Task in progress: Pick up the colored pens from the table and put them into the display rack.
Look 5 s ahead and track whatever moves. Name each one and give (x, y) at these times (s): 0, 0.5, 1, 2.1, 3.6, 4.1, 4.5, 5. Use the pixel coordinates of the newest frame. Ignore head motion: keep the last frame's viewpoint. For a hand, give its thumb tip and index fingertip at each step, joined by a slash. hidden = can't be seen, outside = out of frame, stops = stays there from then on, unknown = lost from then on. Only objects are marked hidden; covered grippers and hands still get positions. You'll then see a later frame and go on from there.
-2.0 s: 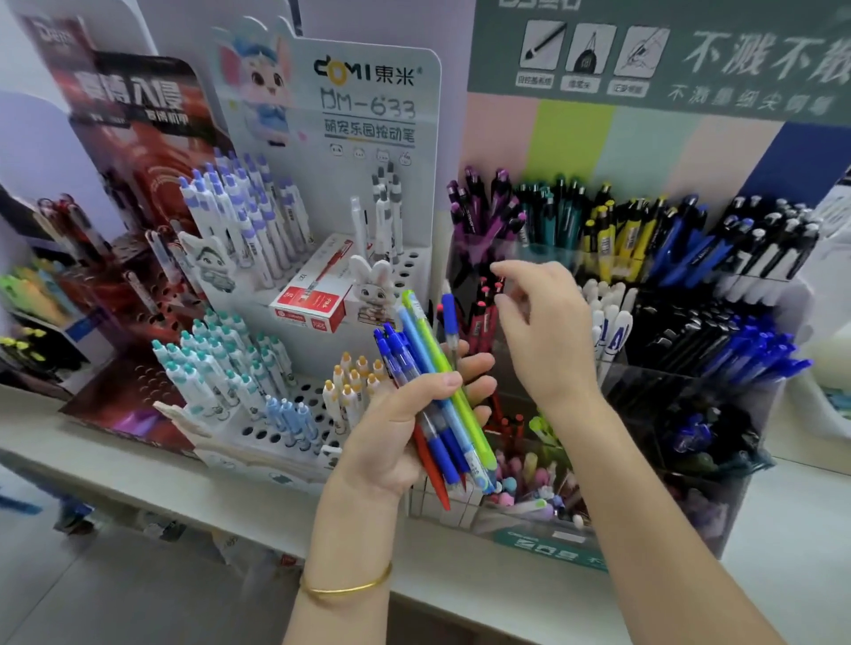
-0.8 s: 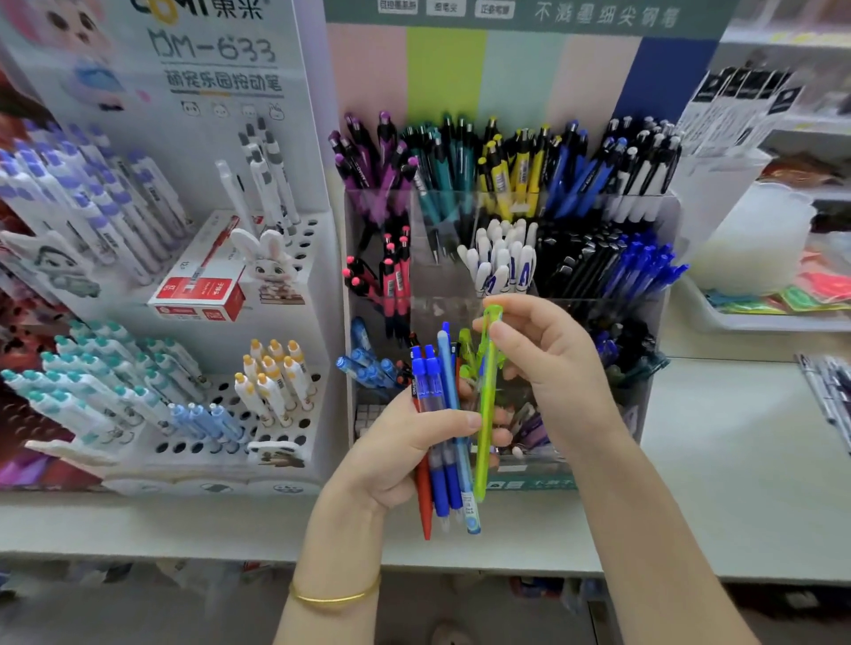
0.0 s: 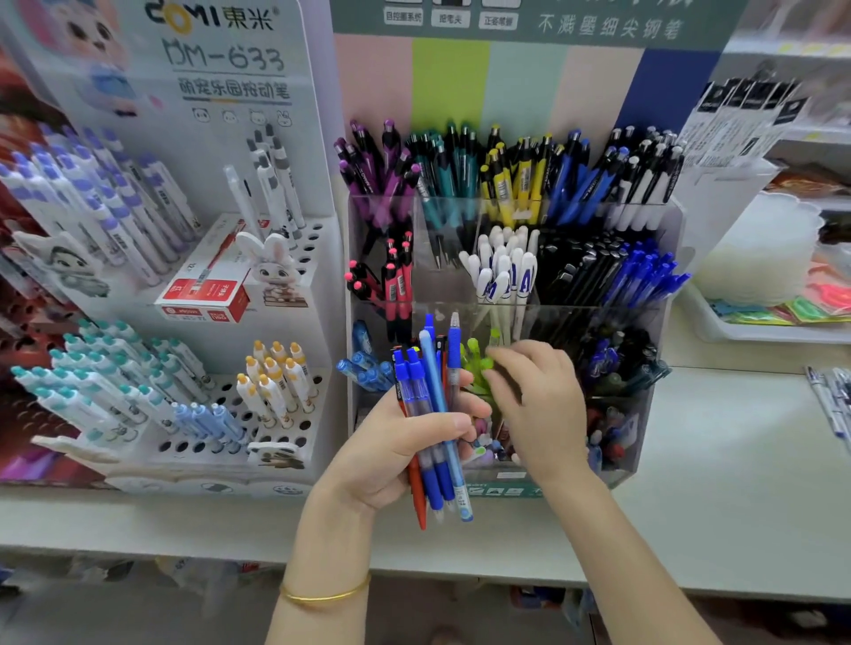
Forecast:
light blue pen: (445, 423) (465, 443) (483, 401) (443, 306) hidden hidden hidden hidden
bunch of dark blue pens: (422, 428) (442, 442) (423, 427) (301, 387) (506, 428) (560, 419) (548, 439) (536, 475)
pair of red pens: (414, 468) (428, 481) (416, 467) (307, 434) (496, 477) (558, 462) (527, 456) (523, 477)
left hand: (474, 430)/(476, 383) (496, 449)/(504, 429) (478, 426)/(480, 381) (343, 369)/(327, 342) (545, 420)/(559, 413) (598, 390)/(577, 367) (593, 425)/(565, 395) (566, 465)/(534, 456)
right hand: (496, 365)/(493, 347) (460, 340)/(458, 314) (493, 323)/(492, 319) (475, 302)/(469, 294) (589, 396)/(607, 405) (591, 445)/(589, 427) (593, 380)/(591, 363) (523, 406)/(523, 369)

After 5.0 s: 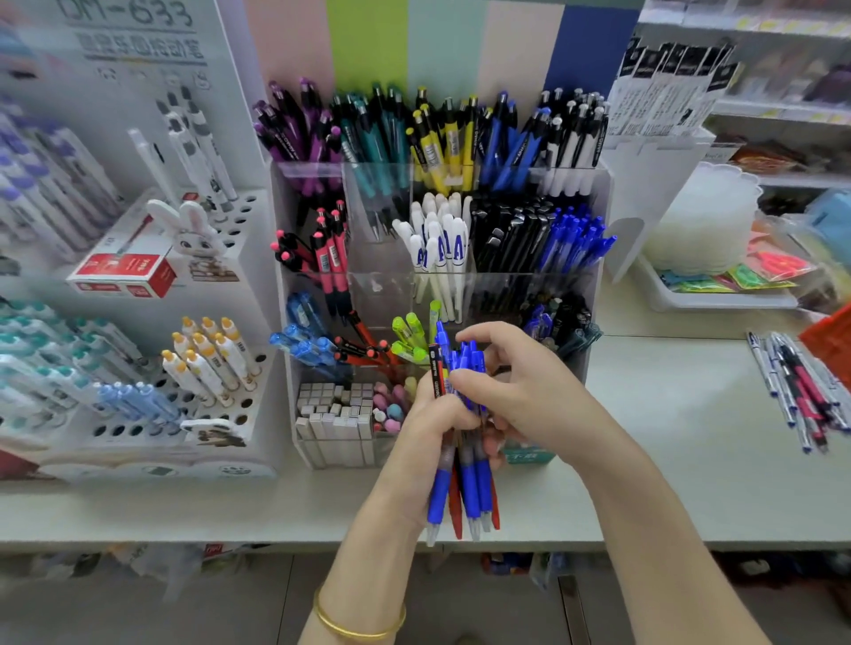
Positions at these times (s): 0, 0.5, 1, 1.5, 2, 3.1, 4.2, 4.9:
bunch of dark blue pens: (461, 436) (483, 431) (473, 413) (490, 402) (510, 398) (533, 378) (564, 338) (500, 312)
pair of red pens: (448, 439) (466, 421) (455, 412) (462, 416) (481, 421) (458, 431) (430, 410) (392, 377)
yellow and black pen: hidden hidden hidden (463, 376) (479, 388) (457, 397) (441, 382) (395, 358)
left hand: (491, 425)/(458, 418) (518, 390)/(519, 371) (476, 382)/(492, 362) (494, 370)/(504, 335) (505, 367)/(517, 346) (482, 388)/(491, 371) (468, 378)/(488, 369) (425, 331)/(443, 319)
right hand: (450, 370)/(452, 335) (472, 365)/(470, 337) (457, 349)/(464, 363) (466, 341)/(478, 353) (494, 338)/(499, 357) (517, 334)/(529, 342) (552, 280)/(567, 283) (479, 253)/(476, 272)

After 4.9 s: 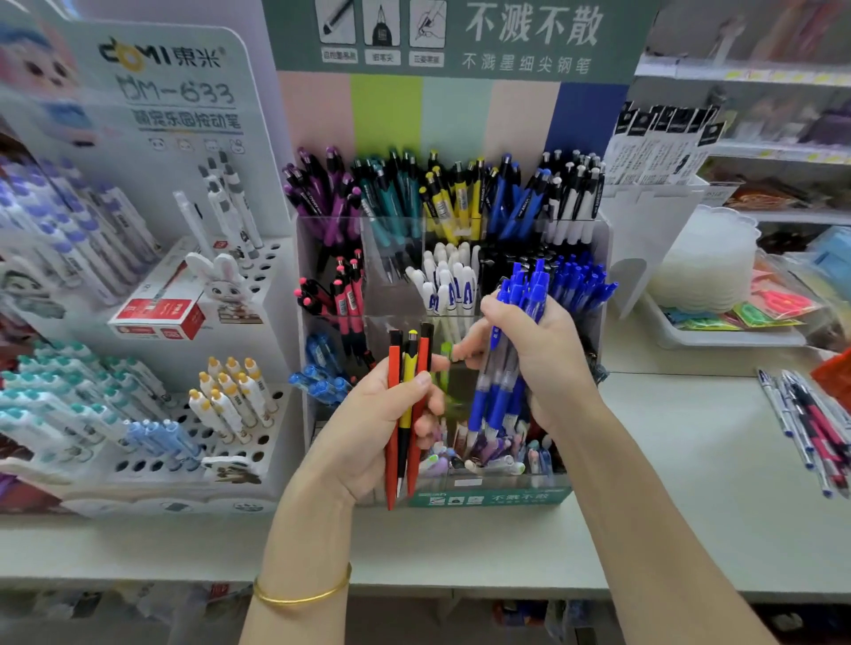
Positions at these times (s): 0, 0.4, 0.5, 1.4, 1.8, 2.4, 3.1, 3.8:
bunch of dark blue pens: (507, 352) (471, 272) (491, 236) (390, 251) (397, 284) stops
pair of red pens: (404, 418) (349, 396) (340, 391) (305, 382) (303, 381) (347, 416) (379, 395) (502, 201)
yellow and black pen: (407, 399) (353, 386) (346, 384) (318, 373) (317, 374) (364, 393) (433, 284) (506, 169)
left hand: (435, 373)/(452, 361) (377, 351)/(394, 337) (370, 349)/(384, 335) (340, 344)/(357, 331) (339, 345)/(361, 330) (397, 373)/(412, 373) (428, 394)/(416, 359) (406, 289)/(400, 267)
right hand: (486, 301)/(483, 317) (444, 233)/(454, 238) (455, 201)/(469, 209) (342, 264)/(386, 223) (347, 255)/(370, 228) (368, 335)/(363, 329) (360, 345)/(381, 351) (550, 129)/(542, 124)

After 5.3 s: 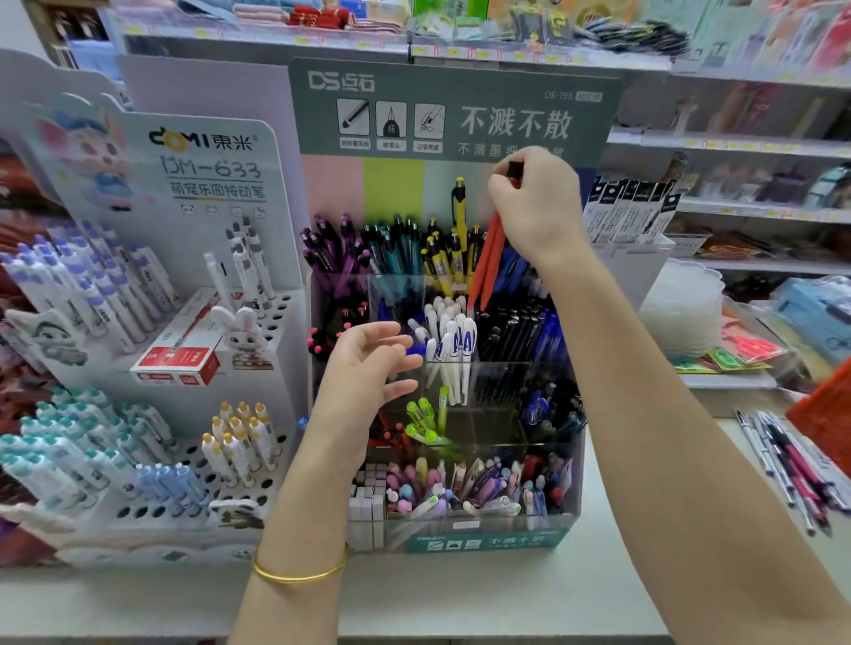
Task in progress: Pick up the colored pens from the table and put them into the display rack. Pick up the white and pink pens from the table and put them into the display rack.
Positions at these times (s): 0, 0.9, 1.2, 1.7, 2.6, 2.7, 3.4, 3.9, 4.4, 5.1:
pair of red pens: (491, 246) (390, 420) (390, 427) (390, 427) (390, 427) (390, 427) hidden hidden hidden hidden
yellow and black pen: (460, 223) (460, 223) (460, 223) (460, 223) (472, 266) (472, 268) hidden hidden hidden hidden
bunch of white and pink pens: (787, 468) (787, 468) (787, 468) (787, 468) (787, 468) (787, 468) (787, 468) (805, 466) (794, 457) (673, 456)
bunch of white pens with blue clips: (815, 461) (815, 461) (815, 461) (815, 461) (815, 461) (815, 461) (815, 461) (815, 461) (795, 451) (677, 450)
pile of white pens with blue clips: (835, 473) (835, 473) (835, 473) (835, 473) (835, 473) (835, 473) (835, 473) (846, 477) (819, 474) (702, 468)
left hand: (394, 345)/(400, 325) (322, 422)/(331, 391) (322, 412)/(331, 380) (345, 359)/(357, 330) (420, 236)/(431, 197) (421, 241)/(435, 210) (725, 462)/(751, 448) (806, 457)/(754, 448) (805, 455)/(759, 418) (680, 464)/(641, 424)
right hand: (506, 171)/(498, 174) (374, 400)/(383, 388) (365, 411)/(371, 383) (440, 292)/(429, 284) (478, 221)/(467, 220) (485, 228)/(464, 225) (771, 485)/(751, 465) outside (827, 475)/(819, 470) (689, 472)/(700, 466)

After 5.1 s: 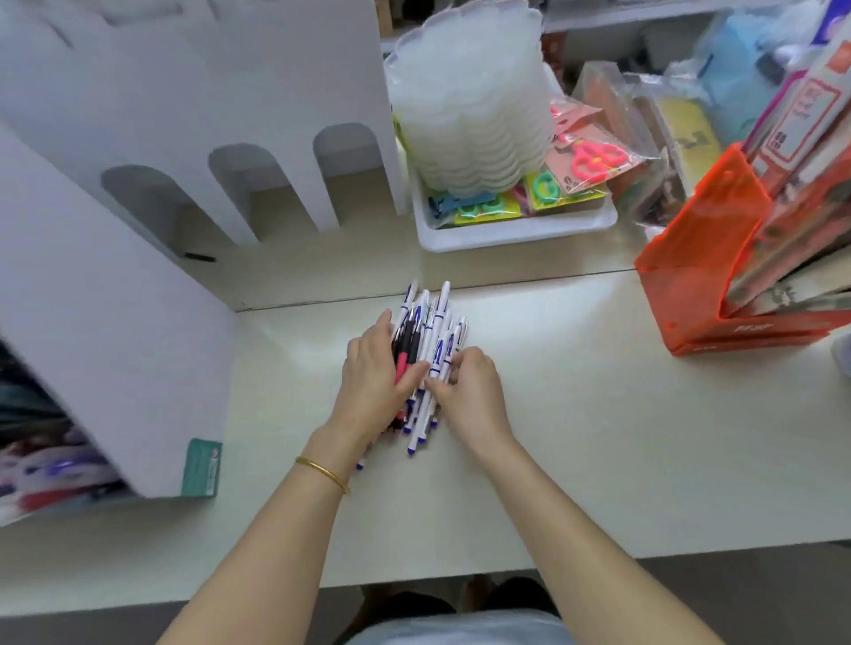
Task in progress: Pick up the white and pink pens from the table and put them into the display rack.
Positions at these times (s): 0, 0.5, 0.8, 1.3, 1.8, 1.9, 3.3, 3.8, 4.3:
bunch of white and pink pens: (402, 359) (370, 364) (366, 359) (369, 344) (352, 350) (348, 347) (258, 317) (259, 358) (269, 363)
bunch of white pens with blue clips: (424, 346) (399, 350) (393, 347) (389, 346) (373, 339) (369, 335) (275, 284) (283, 350) (291, 344)
pile of white pens with blue clips: (437, 372) (417, 375) (414, 376) (409, 376) (412, 363) stops
left hand: (422, 364)/(386, 313) (394, 381)/(327, 342) (376, 381)/(335, 344) (369, 369)/(345, 337) (341, 360)/(331, 340) (339, 359)/(333, 339) (302, 326)/(280, 309) unknown
right hand: (429, 375)/(447, 365) (431, 357)/(448, 346) (430, 349)/(441, 337) (423, 348)/(436, 335) (419, 348)/(431, 334) (419, 347)/(429, 334) (288, 322)/(300, 248) (244, 379)/(247, 337) (240, 351)/(251, 324)

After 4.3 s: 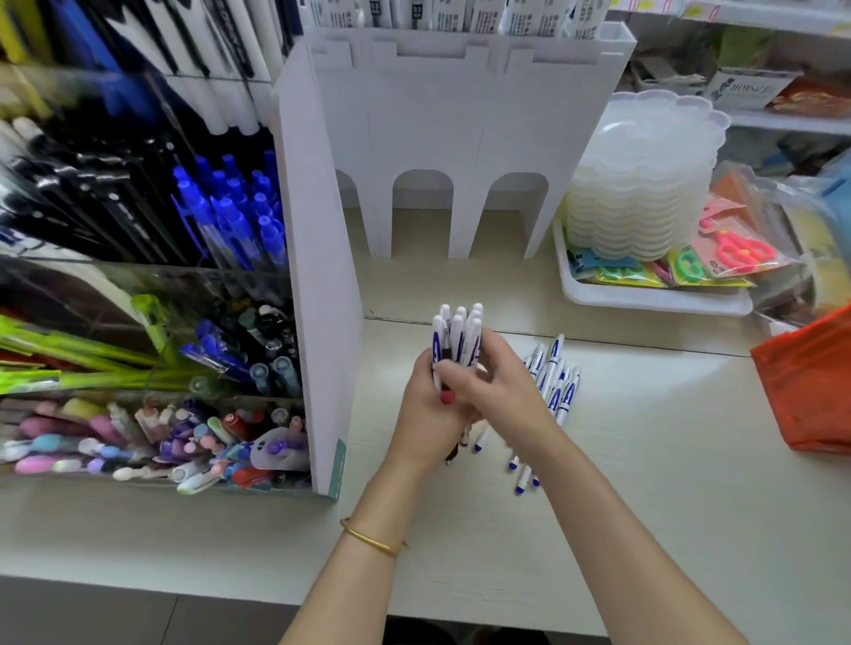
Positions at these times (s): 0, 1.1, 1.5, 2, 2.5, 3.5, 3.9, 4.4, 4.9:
bunch of white and pink pens: (444, 379) (370, 585) outside outside outside outside outside outside outside
bunch of white pens with blue clips: (467, 366) (422, 567) (294, 621) outside outside outside outside outside outside
left hand: (476, 384)/(469, 362) (446, 561)/(449, 514) (267, 592)/(309, 559) outside outside outside outside outside outside
right hand: (435, 363)/(439, 339) (384, 466)/(409, 440) (245, 516)/(276, 512) outside outside outside outside outside outside

